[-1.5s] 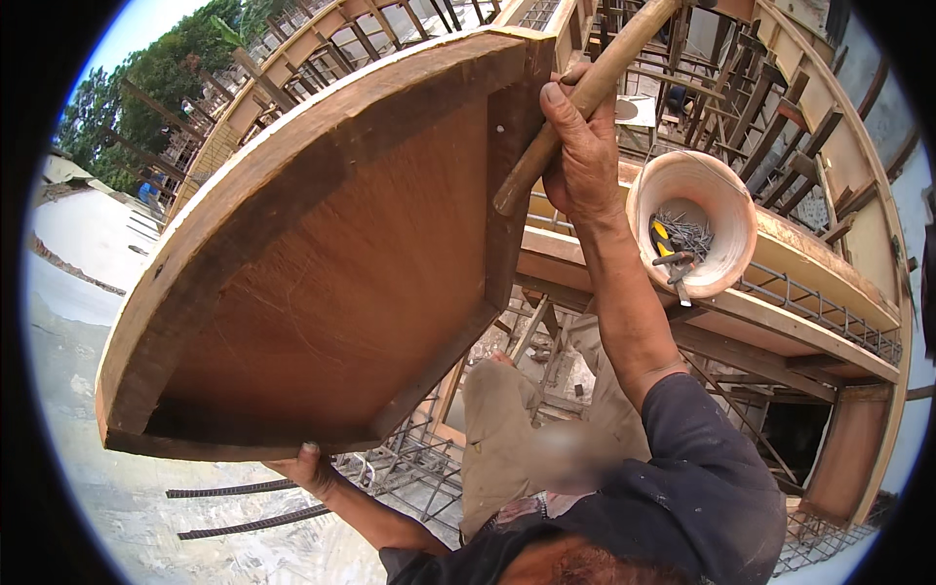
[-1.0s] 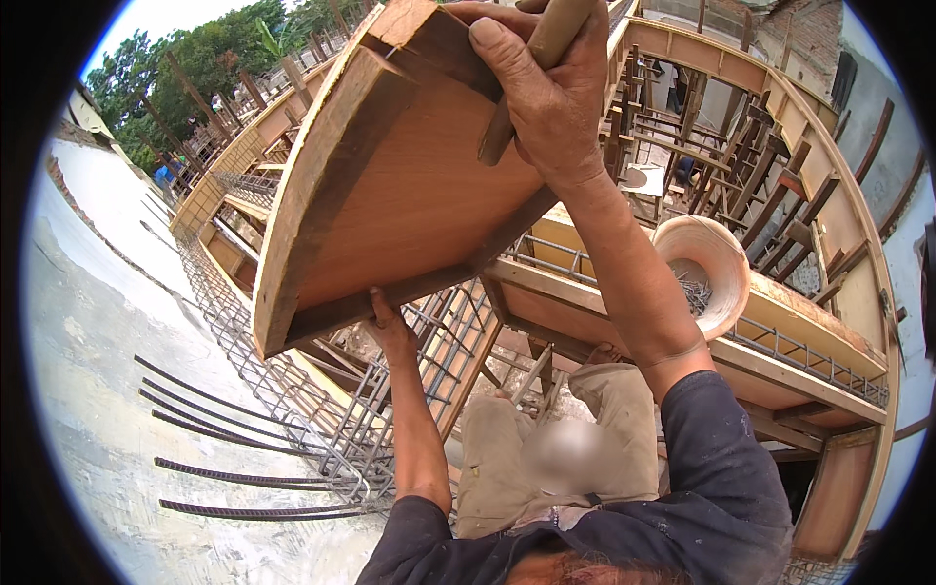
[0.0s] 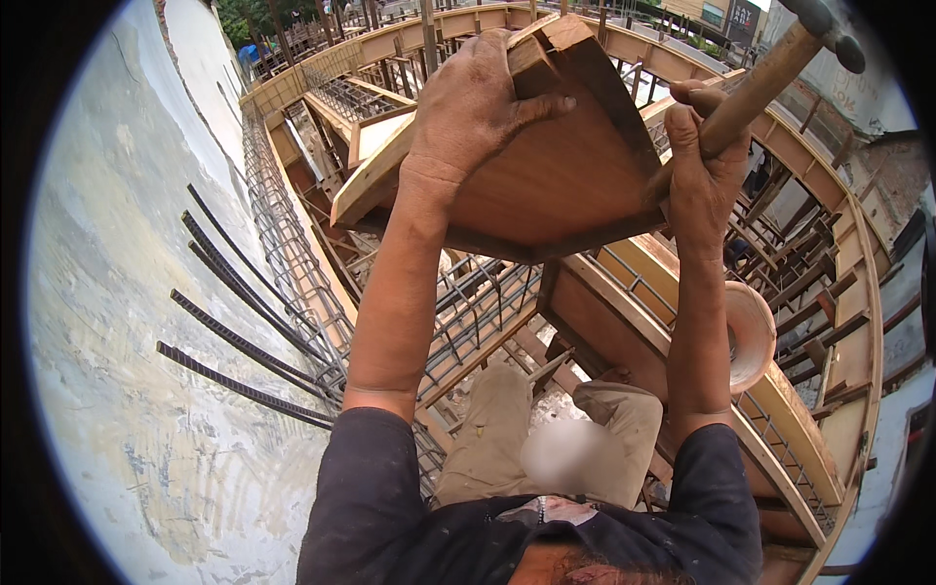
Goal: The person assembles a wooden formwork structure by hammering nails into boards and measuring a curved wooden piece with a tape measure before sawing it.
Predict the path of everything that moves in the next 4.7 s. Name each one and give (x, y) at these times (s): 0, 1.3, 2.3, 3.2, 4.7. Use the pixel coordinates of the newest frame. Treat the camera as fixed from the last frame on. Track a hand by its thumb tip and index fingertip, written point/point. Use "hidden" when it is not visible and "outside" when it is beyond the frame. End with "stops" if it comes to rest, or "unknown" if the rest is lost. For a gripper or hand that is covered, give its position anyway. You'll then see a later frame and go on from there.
reddish plywood formwork panel with timber frame: (526, 168) (512, 198) (530, 210) (527, 221) (511, 208)
wooden-handled hammer: (753, 95) (707, 131) (800, 164) (787, 176) (599, 196)
left hand: (566, 115)/(511, 40) (465, 146)/(441, 108) (467, 186)/(401, 130) (455, 203)/(393, 149) (477, 196)/(412, 132)
right hand: (676, 110)/(695, 87) (667, 224)/(645, 212) (813, 156)/(779, 160) (797, 168)/(763, 170) (626, 284)/(639, 267)

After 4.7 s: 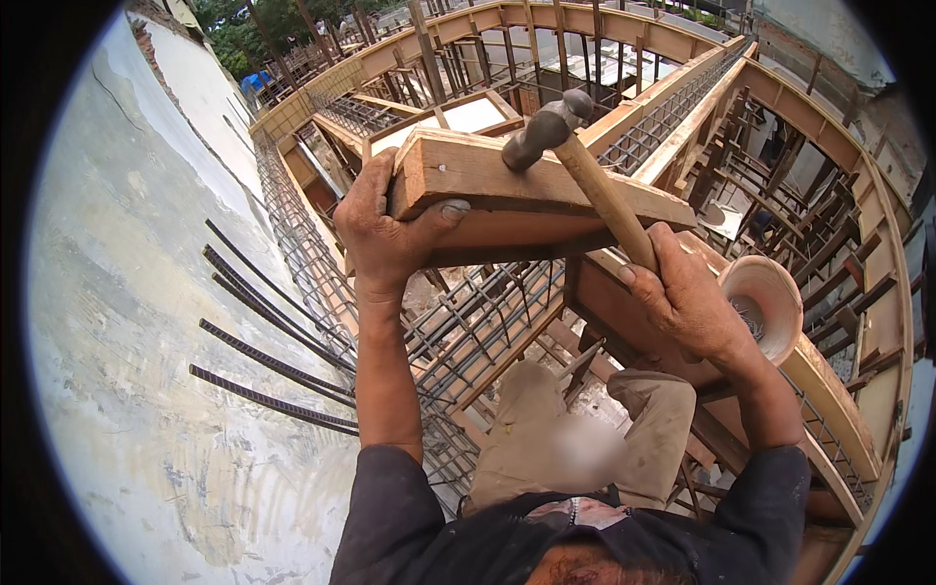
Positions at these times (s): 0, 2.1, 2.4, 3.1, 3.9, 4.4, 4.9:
reddish plywood formwork panel with timber frame: (505, 212) (602, 204) (619, 207) (608, 175) (487, 222) (500, 230) (498, 237)
wooden-handled hammer: (597, 187) (759, 336) stops
right hand: (627, 274)/(641, 255) (645, 246)/(681, 190) (640, 234)/(681, 204) (649, 219)/(661, 205) (557, 319)/(558, 314) (647, 373)/(652, 363) (660, 292)/(670, 298)

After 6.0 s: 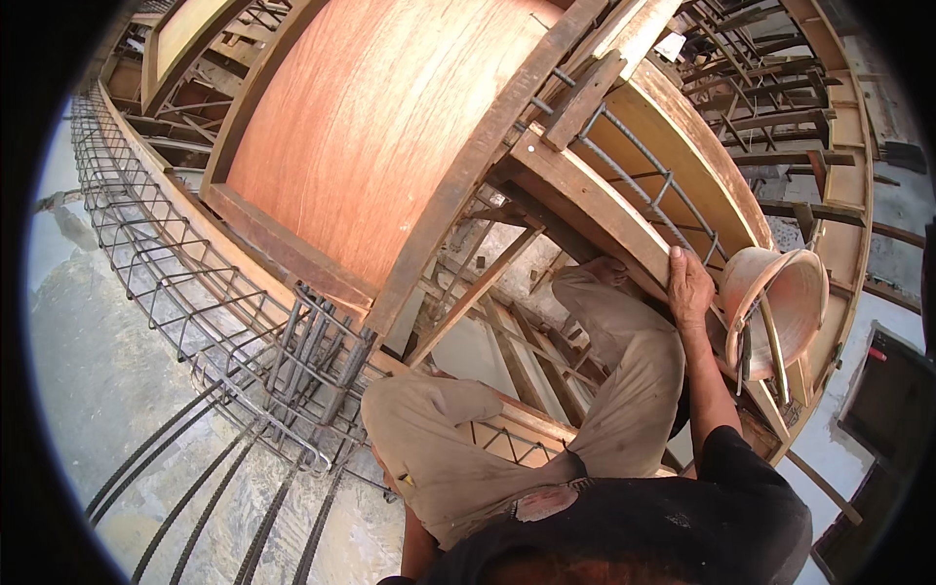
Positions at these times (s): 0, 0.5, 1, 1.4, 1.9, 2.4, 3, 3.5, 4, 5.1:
left hand: (417, 445)/(402, 435) (395, 427)/(393, 421) (637, 55)/(622, 15) (622, 62)/(580, 30) (623, 60)/(586, 33) (620, 65)/(581, 37) stops
right hand: (677, 249)/(674, 264) (649, 250)/(647, 255) (682, 134)/(675, 155) (684, 143)/(681, 156) (686, 141)/(683, 157) (678, 148)/(675, 167) stops

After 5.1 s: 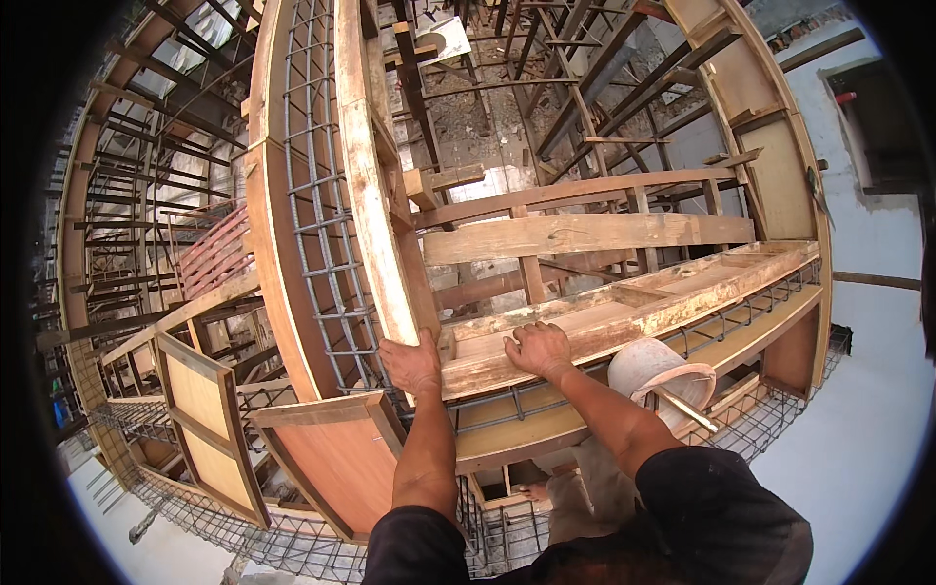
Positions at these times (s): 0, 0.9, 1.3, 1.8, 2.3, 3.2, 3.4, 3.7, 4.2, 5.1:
left hand: (424, 332)/(392, 345) (435, 323)/(406, 333) (439, 321)/(406, 328) (439, 320)/(406, 328) (434, 324)/(402, 334) (432, 325)/(398, 337) (432, 324)/(396, 335) (428, 331)/(391, 341) stops
right hand: (508, 341)/(520, 338) (521, 331)/(536, 332) (522, 326)/(545, 327) (525, 327)/(541, 328) (519, 332)/(531, 330) (519, 333)/(530, 333) (517, 333)/(529, 334) (512, 339)/(524, 341) (510, 339)/(523, 341) (426, 97)/(437, 93)

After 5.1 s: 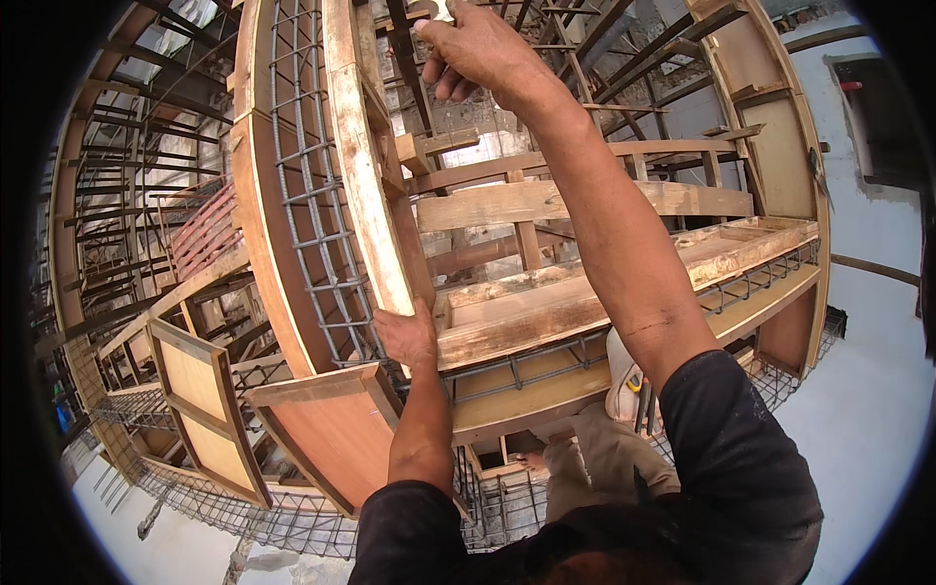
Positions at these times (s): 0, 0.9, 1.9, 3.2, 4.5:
right hand: (424, 55)/(436, 51) (520, 296)/(527, 296) (519, 296)/(527, 298) (551, 438)/(549, 424) (662, 415)/(662, 403)

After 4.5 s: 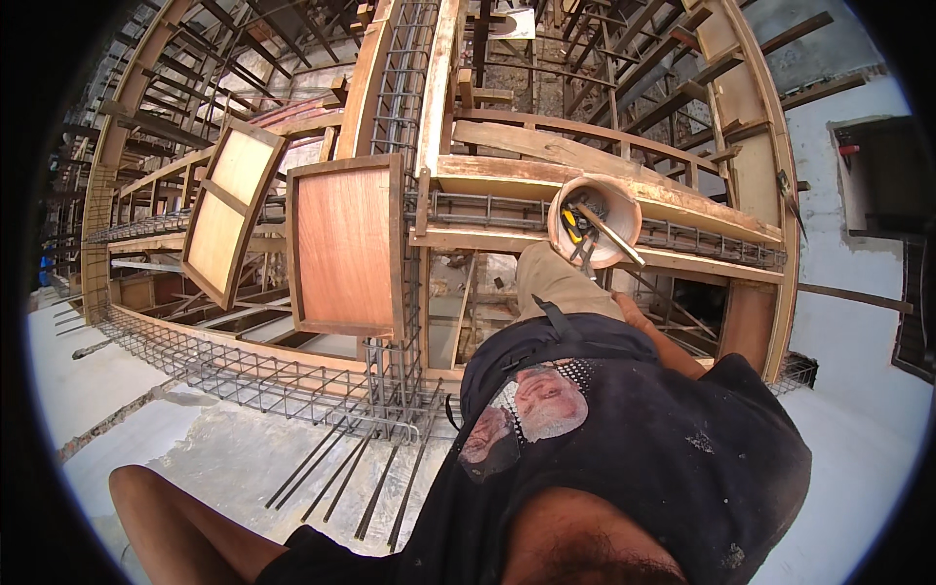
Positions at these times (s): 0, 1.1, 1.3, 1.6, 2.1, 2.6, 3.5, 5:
thin dark pencil-like tool: hidden hidden hidden hidden hidden hidden (577, 196) (559, 133)
left hand: outside outside outside outside outside (405, 209)/(406, 198) (473, 161)/(477, 165) (470, 168)/(464, 170)
right hand: (601, 300)/(604, 297) (608, 288)/(605, 283) (608, 287)/(606, 281) (607, 288)/(605, 281) (601, 286)/(605, 281) (577, 257)/(574, 255) (572, 194)/(566, 195) (577, 128)/(574, 133)

